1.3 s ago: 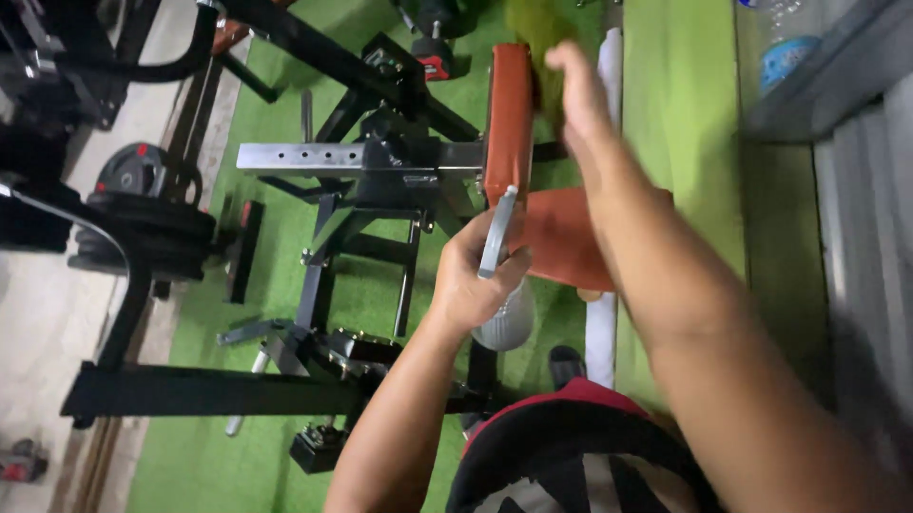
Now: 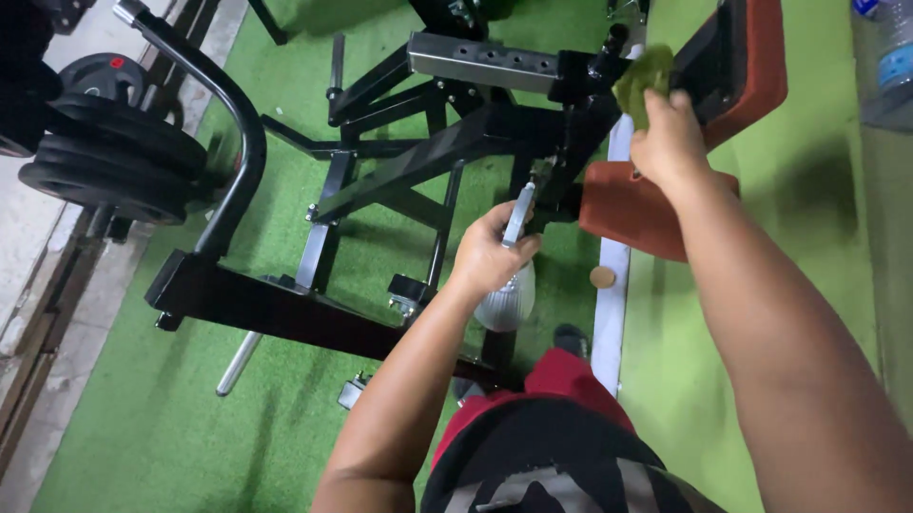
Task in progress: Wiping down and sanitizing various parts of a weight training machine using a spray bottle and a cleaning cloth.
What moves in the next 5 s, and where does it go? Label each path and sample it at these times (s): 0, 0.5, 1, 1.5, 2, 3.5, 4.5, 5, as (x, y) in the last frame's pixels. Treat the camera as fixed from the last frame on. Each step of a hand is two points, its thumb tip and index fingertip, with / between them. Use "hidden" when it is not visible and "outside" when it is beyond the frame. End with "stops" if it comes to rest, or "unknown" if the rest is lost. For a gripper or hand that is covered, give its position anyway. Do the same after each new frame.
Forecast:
white ribbed spray bottle: (508, 282) (504, 232) (475, 207) (490, 220) (505, 233) (502, 235) (527, 292) (597, 289)
olive green cleaning cloth: (643, 83) (515, 69) (405, 52) (466, 60) (541, 141) (536, 164) (578, 227) (598, 223)
left hand: (540, 242)/(530, 217) (526, 188)/(509, 153) (482, 160)/(455, 135) (503, 173)/(477, 143) (525, 187)/(507, 158) (524, 193)/(509, 168) (555, 265)/(546, 238) (618, 260)/(607, 247)
right hand: (641, 134)/(643, 92) (529, 103)/(524, 41) (423, 77)/(398, 27) (503, 87)/(485, 38) (540, 142)/(553, 114) (554, 184)/(542, 153) (579, 243)/(590, 223) (614, 237)/(608, 225)

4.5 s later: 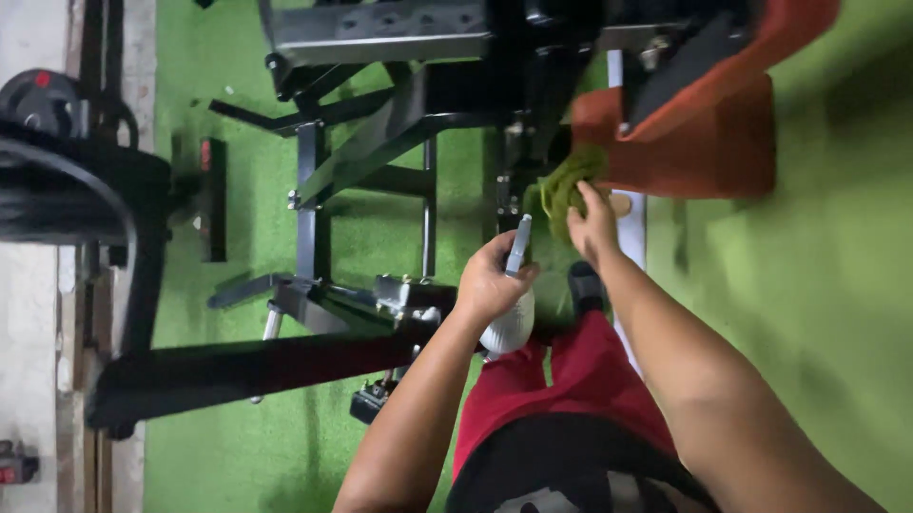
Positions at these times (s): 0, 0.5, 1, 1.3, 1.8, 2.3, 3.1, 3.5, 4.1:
white ribbed spray bottle: (508, 306) (596, 274) (612, 257) (608, 240) (623, 226) (664, 209) (658, 192) (660, 193) (617, 217)
olive green cleaning cloth: (569, 188) (593, 178) (617, 168) (631, 162) (650, 123) (757, 95) (766, 74) (724, 85) (708, 82)
left hand: (536, 270)/(522, 234) (618, 234)/(604, 216) (616, 212)/(609, 186) (627, 203)/(611, 184) (641, 187)/(635, 184) (691, 170)/(670, 169) (681, 152)/(662, 147) (684, 152)/(672, 150) (631, 171)/(619, 174)
right hand: (572, 207)/(583, 181) (617, 188)/(608, 172) (604, 106)/(608, 81) (636, 181)/(626, 160) (648, 134)/(640, 129) (673, 112)/(675, 96) (742, 75)/(735, 83) (711, 112)/(705, 95) (696, 106)/(688, 92)

